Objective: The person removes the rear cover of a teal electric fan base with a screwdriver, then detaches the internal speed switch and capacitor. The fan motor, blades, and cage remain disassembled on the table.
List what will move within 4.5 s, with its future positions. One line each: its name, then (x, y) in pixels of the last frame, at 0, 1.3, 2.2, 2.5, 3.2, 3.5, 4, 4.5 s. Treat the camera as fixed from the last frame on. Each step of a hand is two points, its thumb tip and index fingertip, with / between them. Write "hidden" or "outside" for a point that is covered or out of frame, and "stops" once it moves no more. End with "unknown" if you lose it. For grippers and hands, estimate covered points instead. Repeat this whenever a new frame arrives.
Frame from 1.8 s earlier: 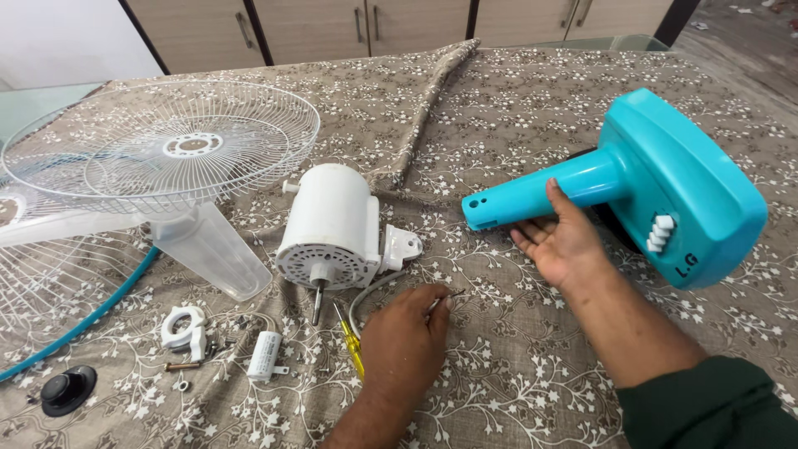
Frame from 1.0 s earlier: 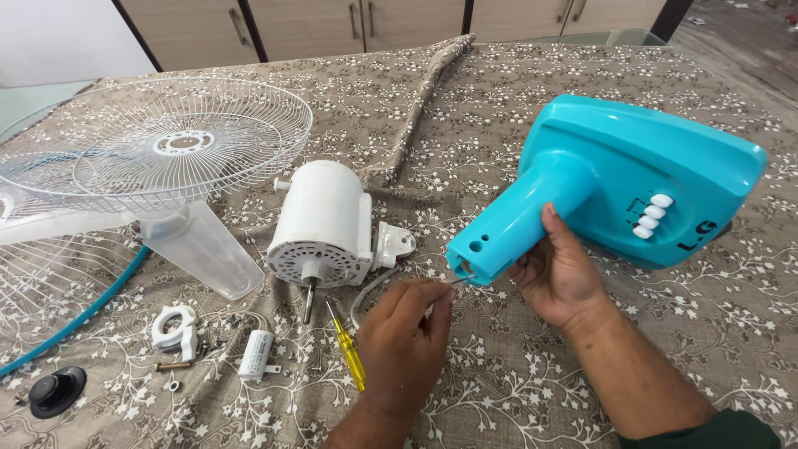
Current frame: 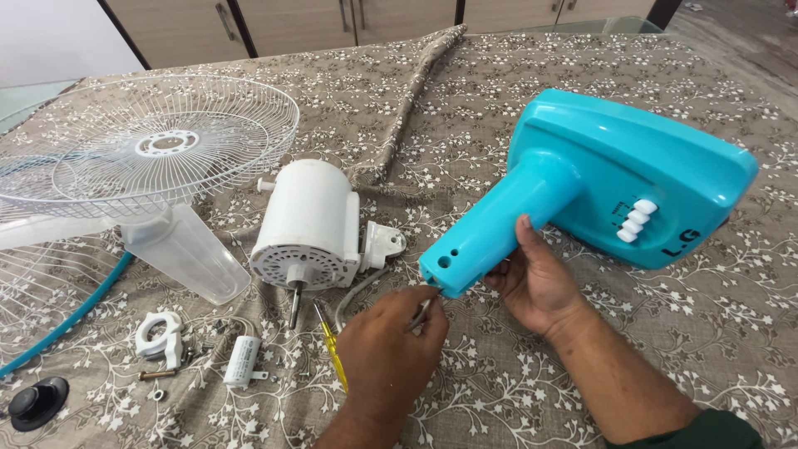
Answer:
teal fan base: (583, 187) (584, 196) (597, 208) (592, 212) (605, 209) (611, 209) (623, 214) (623, 218)
grey motor cable: (344, 299) (345, 296) (344, 298) (345, 297) (425, 309) (434, 316) (431, 309) (431, 296)
left hand: (436, 301)/(431, 290) (457, 308)/(423, 306) (430, 304)/(414, 320) (458, 306)/(412, 312) (471, 327)/(380, 244) (423, 329)/(393, 243) (415, 333)/(417, 322) (444, 309)/(391, 264)
right hand: (526, 218)/(494, 227) (500, 231)/(488, 235) (491, 240)/(487, 244) (488, 243)/(480, 244) (494, 247)/(492, 245) (499, 242)/(495, 243) (509, 236)/(504, 239) (502, 242)/(500, 241)

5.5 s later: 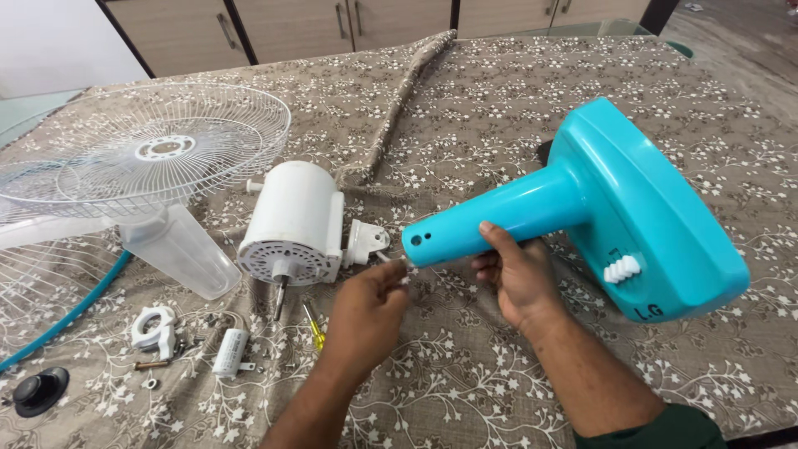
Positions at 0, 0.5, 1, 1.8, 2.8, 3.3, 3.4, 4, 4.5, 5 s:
teal fan base: (598, 212) (595, 222) (563, 217) (553, 208) (536, 192) (549, 200) (551, 200) (545, 203) (549, 199) (553, 202)
white fan motor: (294, 226) (294, 226) (294, 226) (283, 214) (269, 209) (274, 211) (275, 209) (272, 206) (278, 207) (278, 209)
grey motor cable: (384, 258) (395, 255) (389, 249) (367, 230) stops
left hand: (406, 292)/(407, 262) (386, 258)/(400, 258) (405, 273)/(407, 261) (318, 254)/(261, 199) (307, 244)/(244, 195) (320, 257)/(253, 196) (321, 256)/(256, 197) (315, 252)/(253, 196) (308, 253)/(251, 196) (311, 256)/(251, 202)
right hand: (488, 228)/(488, 229) (485, 226)/(484, 232) (459, 216)/(459, 223) (452, 202)/(449, 214) (434, 179)/(431, 186) (447, 191)/(444, 198) stops

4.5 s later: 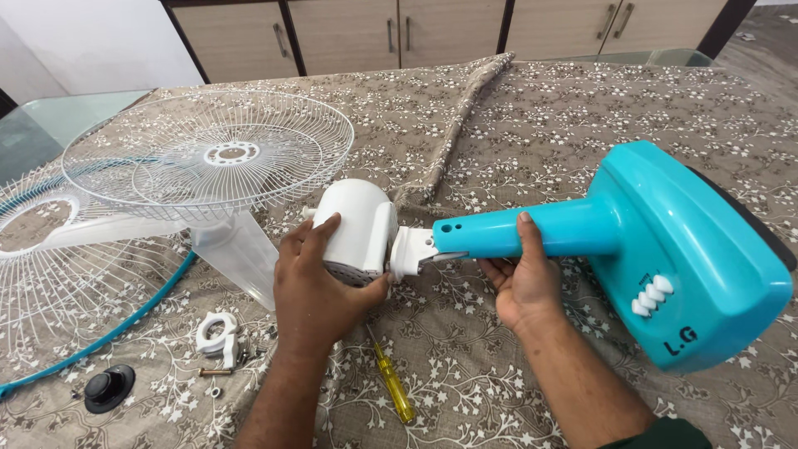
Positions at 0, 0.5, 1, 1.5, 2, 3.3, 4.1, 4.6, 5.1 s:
teal fan base: (636, 242) (641, 246) (637, 248) (630, 236) (625, 227) (609, 227) (647, 206) (647, 226) (647, 226)
white fan motor: (357, 229) (355, 230) (353, 231) (348, 241) (346, 244) (354, 228) (417, 162) (406, 169) (406, 169)
left hand: (383, 278)/(334, 218) (384, 281)/(332, 222) (372, 262)/(319, 218) (302, 219)/(294, 207) (299, 212)/(300, 223) (372, 253)/(314, 216) (411, 171)/(381, 131) (409, 230)/(399, 218) (536, 310)/(528, 296)
right hand: (525, 219)/(516, 225) (521, 224)/(512, 229) (520, 225)/(510, 231) (526, 221)/(508, 230) (520, 222)/(507, 227) (558, 212)/(532, 219) (587, 208)/(562, 209) (483, 239)/(490, 240) (708, 321)/(736, 317)

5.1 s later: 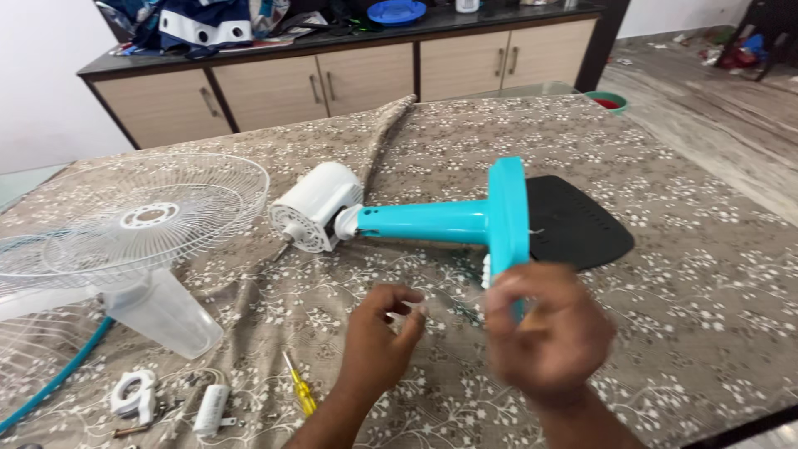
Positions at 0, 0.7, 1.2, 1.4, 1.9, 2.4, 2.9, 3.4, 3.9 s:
teal fan base: (486, 224) (470, 255) (420, 272) stops
white cylindrical capacitor: (211, 410) (211, 410) (211, 410) (211, 410) (211, 410) (211, 410) (196, 413) (178, 420) (148, 407)
left hand: (421, 311)/(415, 300) (477, 360)/(434, 272) (370, 321)/(361, 284) (375, 336)/(347, 282) (211, 365)/(201, 362) (201, 439)/(168, 411) (194, 434)/(177, 398) (152, 437)/(160, 406) (144, 422)/(137, 390)
right hand: (496, 288)/(511, 281) (478, 279)/(465, 277) (394, 345)/(411, 303) (459, 309)/(467, 304) (362, 428)/(370, 408) outside/(244, 401) (265, 431)/(258, 404) (262, 427)/(265, 418) (288, 410)/(287, 393)

